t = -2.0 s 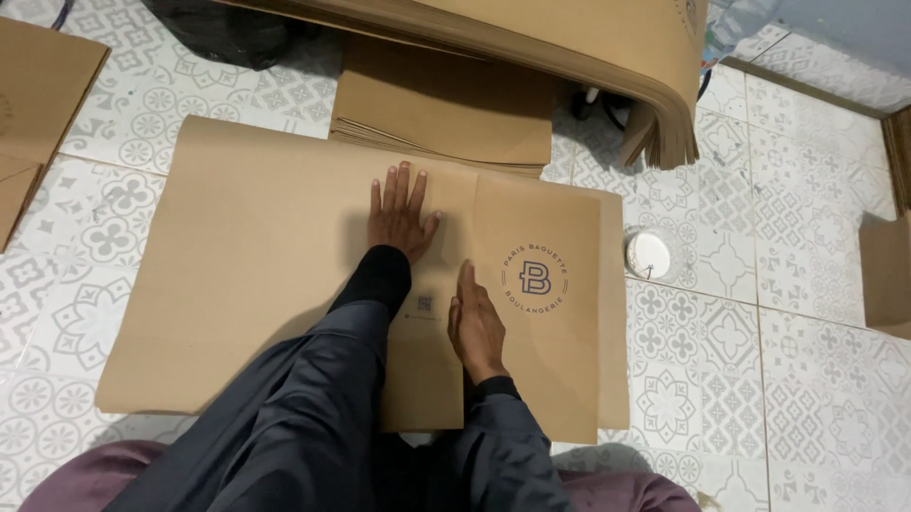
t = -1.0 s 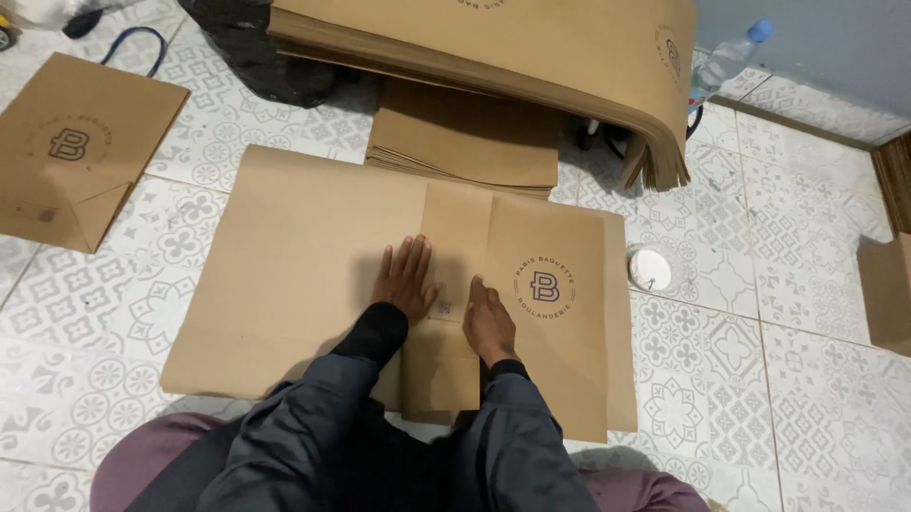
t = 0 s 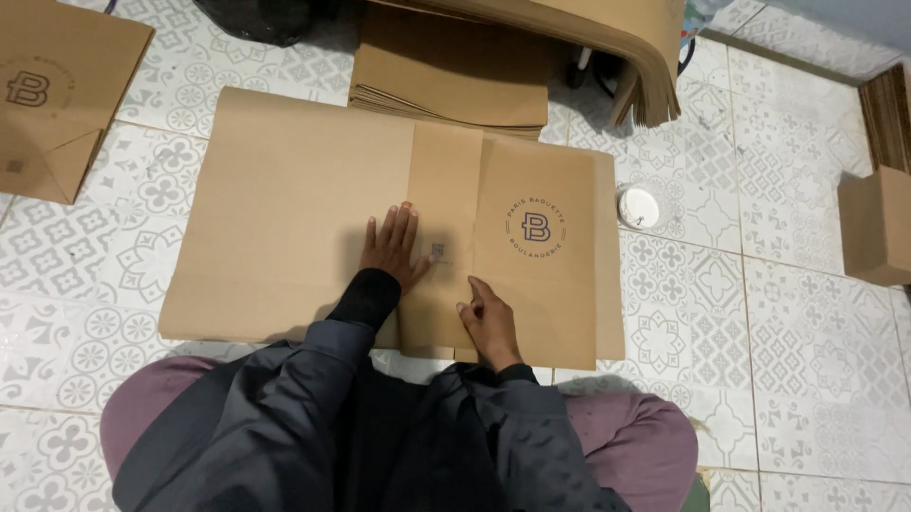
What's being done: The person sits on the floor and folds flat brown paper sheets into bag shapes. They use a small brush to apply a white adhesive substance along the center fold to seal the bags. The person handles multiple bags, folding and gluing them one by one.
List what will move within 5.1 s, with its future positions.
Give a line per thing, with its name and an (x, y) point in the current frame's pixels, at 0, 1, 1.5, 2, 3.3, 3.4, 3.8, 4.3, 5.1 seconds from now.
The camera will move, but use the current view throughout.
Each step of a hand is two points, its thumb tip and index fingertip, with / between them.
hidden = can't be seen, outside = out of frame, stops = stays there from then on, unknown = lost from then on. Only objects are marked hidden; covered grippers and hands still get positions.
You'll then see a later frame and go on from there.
left hand: (432, 258)/(415, 213) (438, 291)/(426, 217) (436, 298)/(426, 218) (437, 295)/(424, 222) (407, 353)/(416, 292) (408, 352)/(416, 292) (430, 333)/(415, 283) (443, 265)/(421, 228) (442, 167)/(416, 130)
right hand: (460, 307)/(470, 279) (464, 329)/(470, 288) (460, 336)/(473, 290) (458, 337)/(465, 276) (461, 338)/(467, 281) (463, 338)/(467, 281) (463, 338)/(465, 282) (454, 339)/(462, 281) (456, 343)/(462, 277)

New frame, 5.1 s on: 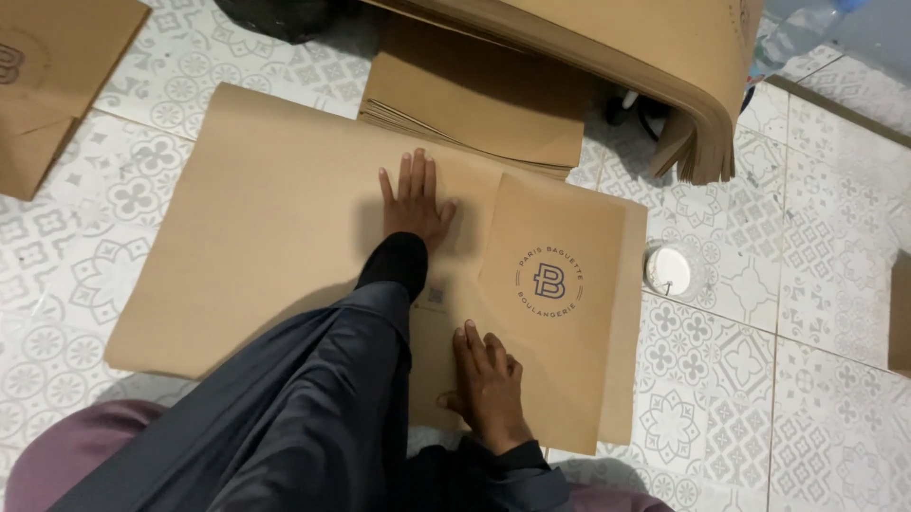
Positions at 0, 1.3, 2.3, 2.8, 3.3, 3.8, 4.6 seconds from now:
brown paper bag sheet with logo: (508, 296) (502, 302) (502, 302) (502, 302) (491, 306) (466, 283) (477, 286)
small glue brush: (668, 286) (664, 289) (673, 294) (669, 295) (666, 300) (640, 238) (496, 184)
left hand: (454, 202)/(430, 158) (474, 347)/(450, 293) (468, 349)/(461, 299) (460, 343)/(454, 282) (449, 329)/(478, 299) (321, 333)/(326, 283) (440, 392)/(435, 338)
right hand: (443, 404)/(459, 333) (657, 283)/(656, 290) (681, 301)/(674, 298) (672, 307)/(670, 309) (674, 313)/(674, 309) (649, 261)/(651, 254) (522, 193)/(511, 189)

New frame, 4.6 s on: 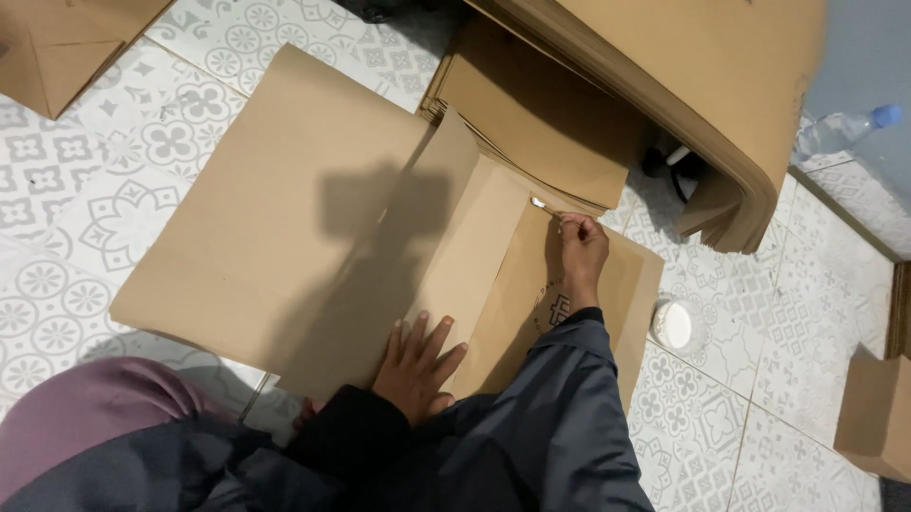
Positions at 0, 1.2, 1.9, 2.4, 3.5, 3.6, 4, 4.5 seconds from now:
small glue brush: (548, 210) (545, 207) (533, 246) (543, 230) (511, 299) (508, 304) (525, 266) (504, 301)
right hand: (570, 225)/(560, 218) (571, 221)/(558, 216) (553, 252)/(545, 251) (567, 240)/(560, 232) (520, 318)/(517, 310) (520, 323)/(517, 315) (539, 270)/(545, 277) (518, 312)/(514, 316)

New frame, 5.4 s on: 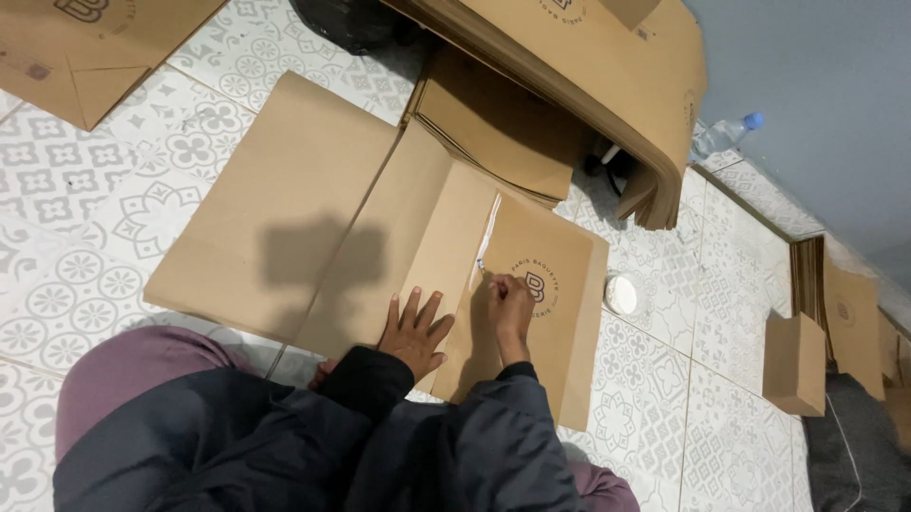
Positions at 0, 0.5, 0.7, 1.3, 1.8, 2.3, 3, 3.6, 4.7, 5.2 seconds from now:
small glue brush: (488, 272) (476, 298) (472, 307) (482, 307) (482, 293) (476, 328) (626, 307) (630, 310) (485, 302) (479, 320)
left hand: (446, 357)/(449, 318) (445, 356)/(449, 318) (445, 357)/(449, 317) (446, 357)/(445, 313) (445, 356)/(445, 313) (446, 355)/(445, 314) (447, 364)/(444, 311) (448, 366)/(447, 310) (440, 377)/(439, 315) (439, 378)/(439, 315)
right hand: (497, 285)/(494, 283) (486, 311)/(483, 311) (481, 321)/(479, 320) (491, 325)/(488, 323) (488, 306)/(486, 304) (487, 346)/(484, 343) (634, 314)/(633, 312) (635, 318)/(635, 317) (508, 313)/(501, 306) (495, 322)/(488, 318)

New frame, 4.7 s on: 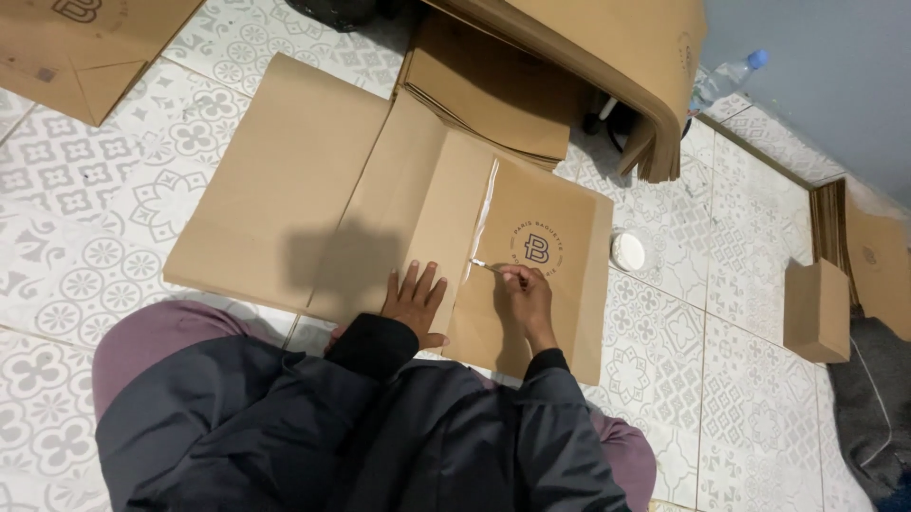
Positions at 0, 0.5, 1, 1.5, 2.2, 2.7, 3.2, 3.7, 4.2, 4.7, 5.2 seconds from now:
small glue brush: (487, 266) (482, 284) (487, 246) (476, 287) (483, 273) (472, 315) (467, 339) (468, 325) (464, 347) stops
left hand: (447, 341)/(443, 282) (447, 342)/(442, 282) (446, 343)/(441, 282) (446, 342)/(442, 283) (448, 342)/(443, 281) (447, 349)/(449, 282) stops
right hand: (511, 275)/(503, 269) (498, 285)/(491, 282) (508, 242)/(507, 245) (493, 283)/(497, 288) (503, 268)/(502, 271) (489, 316)/(490, 324) (481, 352)/(473, 344) (486, 335)/(482, 331) (481, 358)/(477, 355) (476, 357)/(473, 355) (473, 361)/(467, 362)

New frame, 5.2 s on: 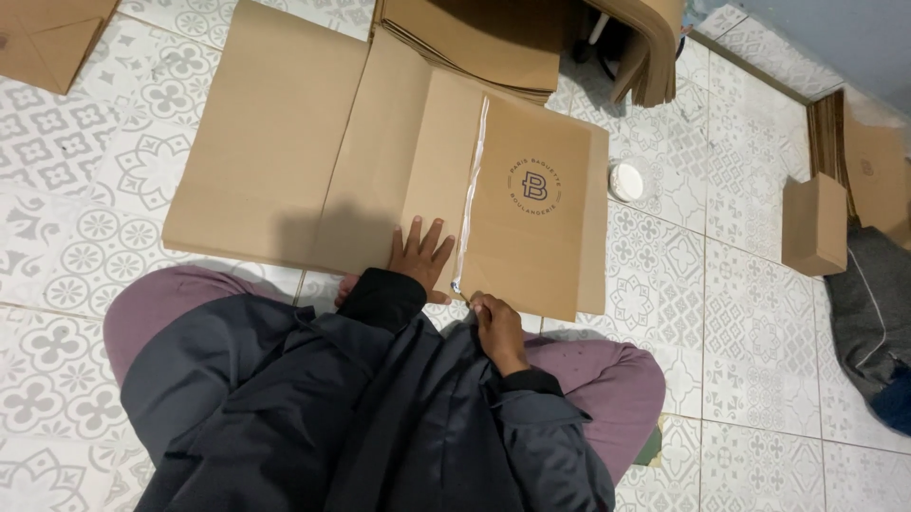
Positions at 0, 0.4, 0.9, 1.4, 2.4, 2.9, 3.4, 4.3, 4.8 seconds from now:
small glue brush: (463, 294) (464, 301) (472, 289) (467, 299) (466, 295) (472, 303) (474, 264) (475, 286) (638, 202)
left hand: (449, 301)/(451, 238) (449, 301)/(452, 239) (448, 299)/(451, 239) (451, 299)/(451, 240) (449, 298)/(451, 240) (445, 300)/(450, 241) (447, 300)/(450, 239) (452, 291)/(445, 232) (364, 199)/(329, 165)
right hand: (477, 304)/(471, 306) (477, 310)/(470, 312) (492, 300)/(487, 298) (481, 308)/(480, 304) (484, 308)/(483, 303) (493, 311)/(490, 306) (491, 275)/(491, 271) (497, 298)/(496, 293) (633, 217)/(639, 214)

